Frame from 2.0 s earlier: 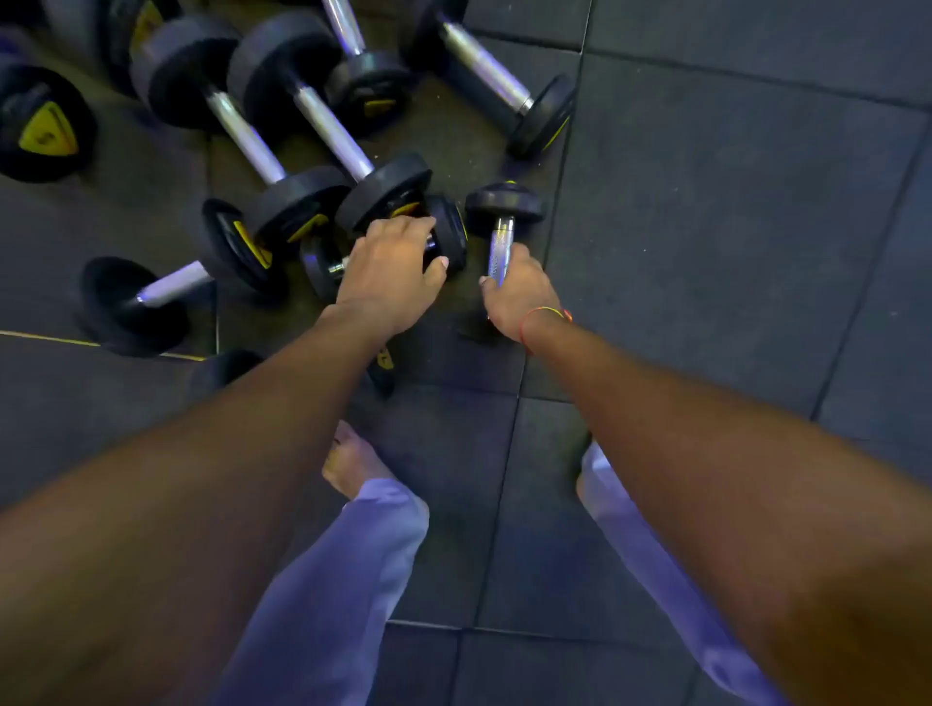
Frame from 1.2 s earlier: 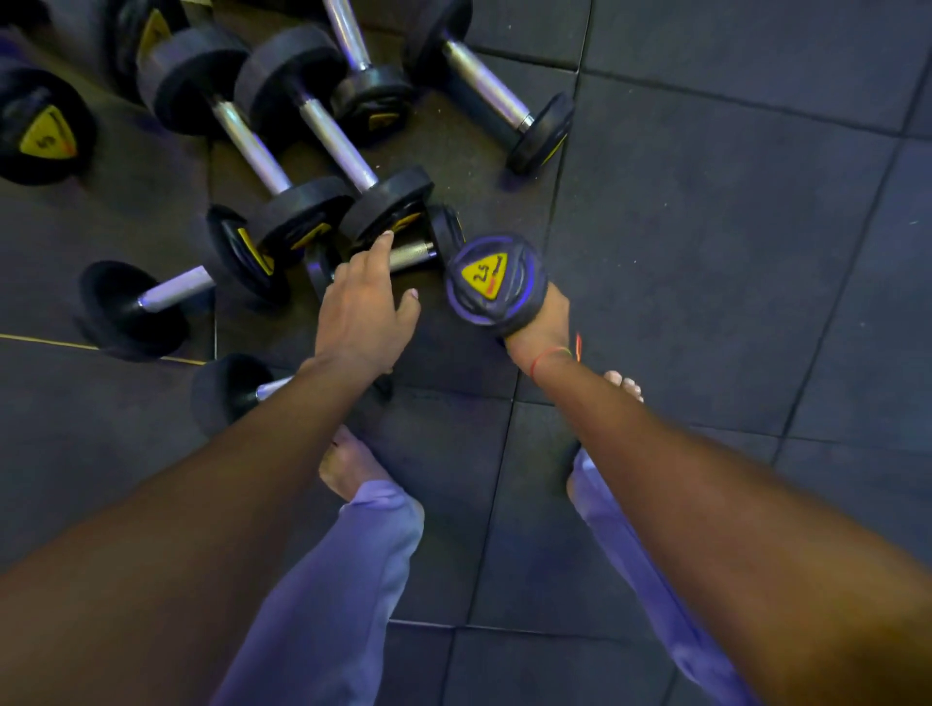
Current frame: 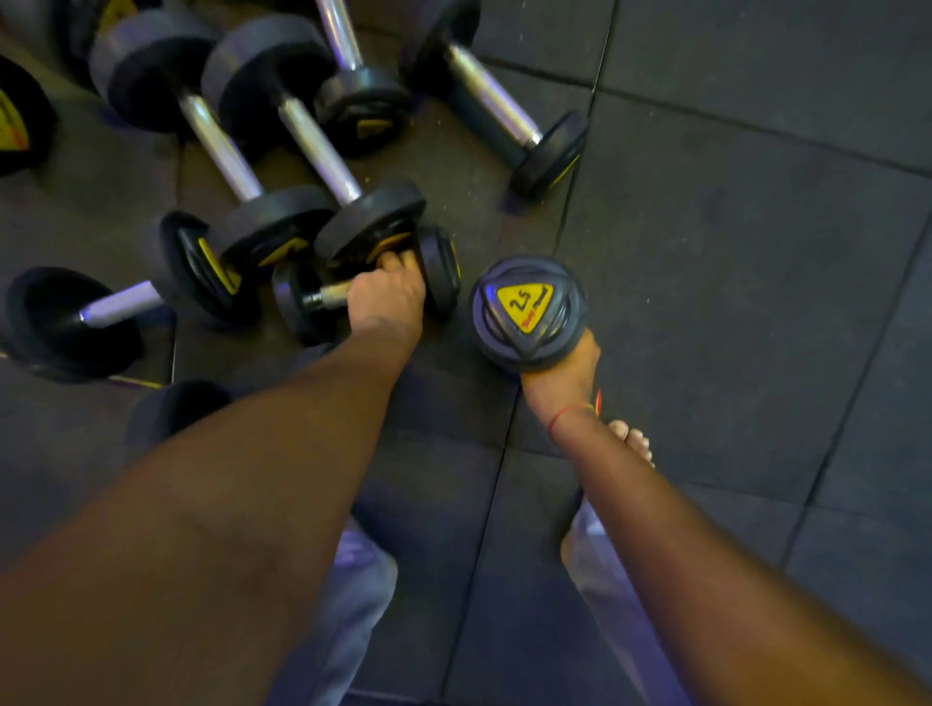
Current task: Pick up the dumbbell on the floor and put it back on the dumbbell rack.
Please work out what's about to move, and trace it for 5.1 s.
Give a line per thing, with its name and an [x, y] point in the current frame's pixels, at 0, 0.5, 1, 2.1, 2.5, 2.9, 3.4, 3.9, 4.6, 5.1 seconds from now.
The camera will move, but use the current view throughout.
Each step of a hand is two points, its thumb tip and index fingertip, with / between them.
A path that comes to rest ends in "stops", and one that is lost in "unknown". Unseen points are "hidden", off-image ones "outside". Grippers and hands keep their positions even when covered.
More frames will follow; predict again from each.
small black 2.5 dumbbell: [533, 326] [558, 336] hidden hidden hidden hidden hidden hidden hidden hidden
left hand: [395, 278]/[399, 261] [384, 311]/[381, 260] unknown
right hand: [524, 331]/[530, 321] [548, 348]/[557, 333] unknown

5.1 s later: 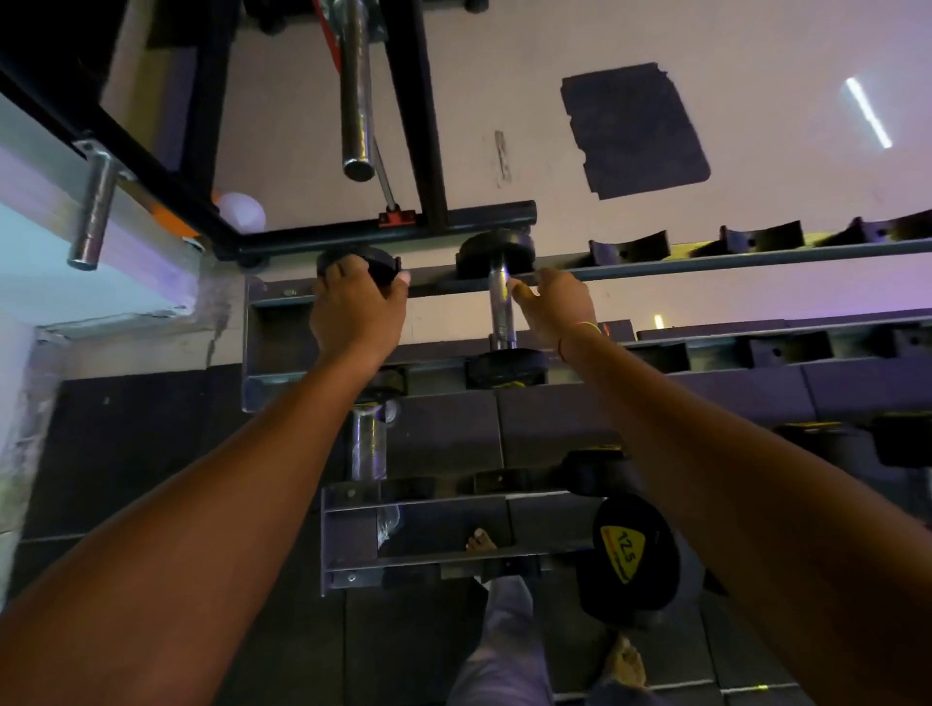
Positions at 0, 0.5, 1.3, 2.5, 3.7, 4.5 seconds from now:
left hand: [405, 274]/[366, 270] outside unknown
right hand: [513, 281]/[524, 289] outside unknown

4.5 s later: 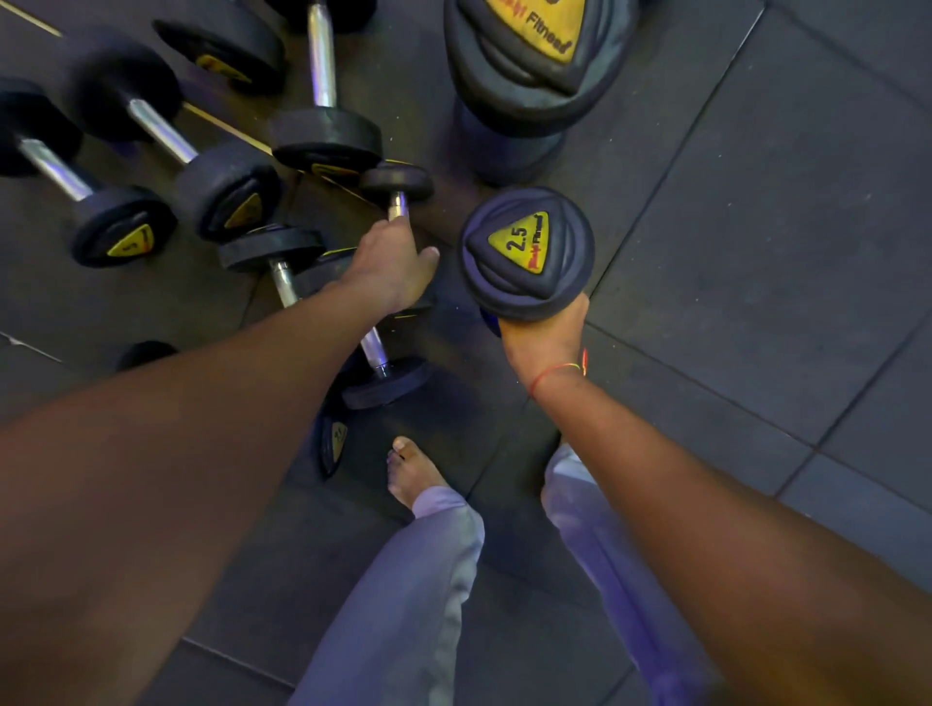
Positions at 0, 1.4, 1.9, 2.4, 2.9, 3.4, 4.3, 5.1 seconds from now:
small black 2.5 dumbbell: [527, 269] [558, 265] hidden hidden hidden hidden hidden hidden
small black 2.5 dumbbell: [398, 236] [393, 263] hidden hidden hidden hidden hidden hidden
left hand: [430, 247]/[400, 233] [406, 260]/[390, 241] unknown
right hand: [504, 288]/[514, 263] [529, 297]/[536, 273] unknown

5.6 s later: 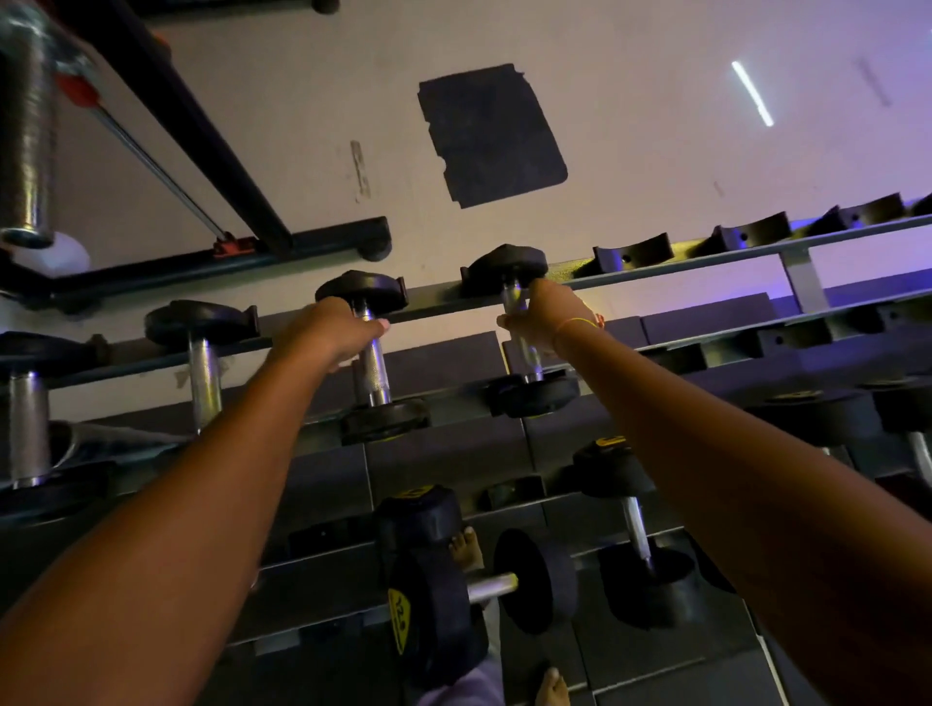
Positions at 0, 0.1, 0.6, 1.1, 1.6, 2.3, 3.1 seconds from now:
left hand: [388, 322]/[360, 337] [406, 309]/[369, 313] outside unknown
right hand: [499, 317]/[519, 309] [521, 312]/[540, 299] outside unknown

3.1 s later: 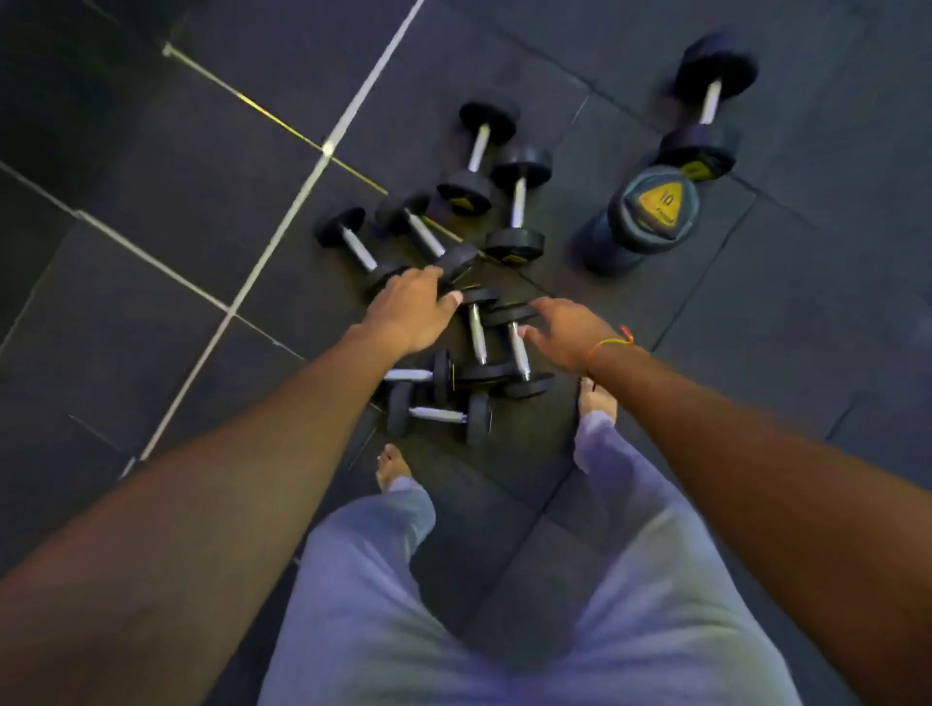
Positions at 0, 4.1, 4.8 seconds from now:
medium black 5 dumbbell: [478, 335] [443, 322] outside
medium black 5 dumbbell: [518, 351] [544, 300] outside
left hand: [455, 291]/[435, 266] [454, 324]/[465, 327] outside
right hand: [521, 327]/[534, 311] [541, 326]/[546, 309] outside

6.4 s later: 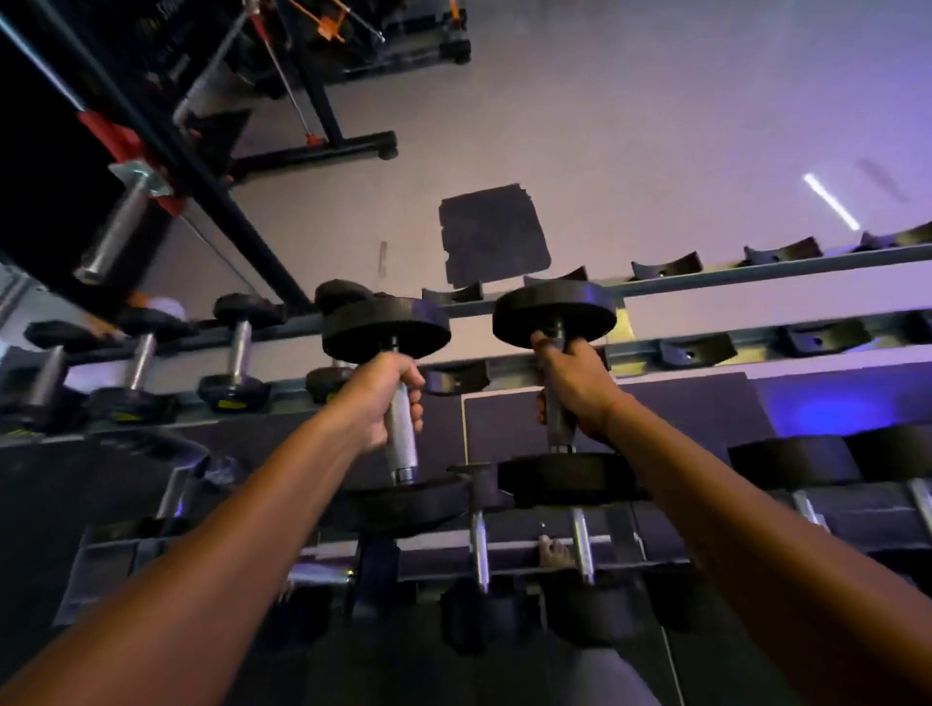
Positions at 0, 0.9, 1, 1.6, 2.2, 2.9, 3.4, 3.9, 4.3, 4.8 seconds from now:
medium black 5 dumbbell: [396, 415] [452, 317] [452, 318] [451, 304] hidden hidden hidden hidden hidden hidden
medium black 5 dumbbell: [559, 393] [564, 302] [566, 304] [566, 295] hidden hidden hidden hidden hidden hidden
left hand: [420, 385]/[419, 388] [467, 305]/[465, 301] [468, 304]/[466, 301] [463, 265]/[448, 273] unknown
right hand: [537, 334]/[537, 346] [542, 272]/[550, 281] [543, 273]/[551, 281] [553, 263]/[576, 268] unknown

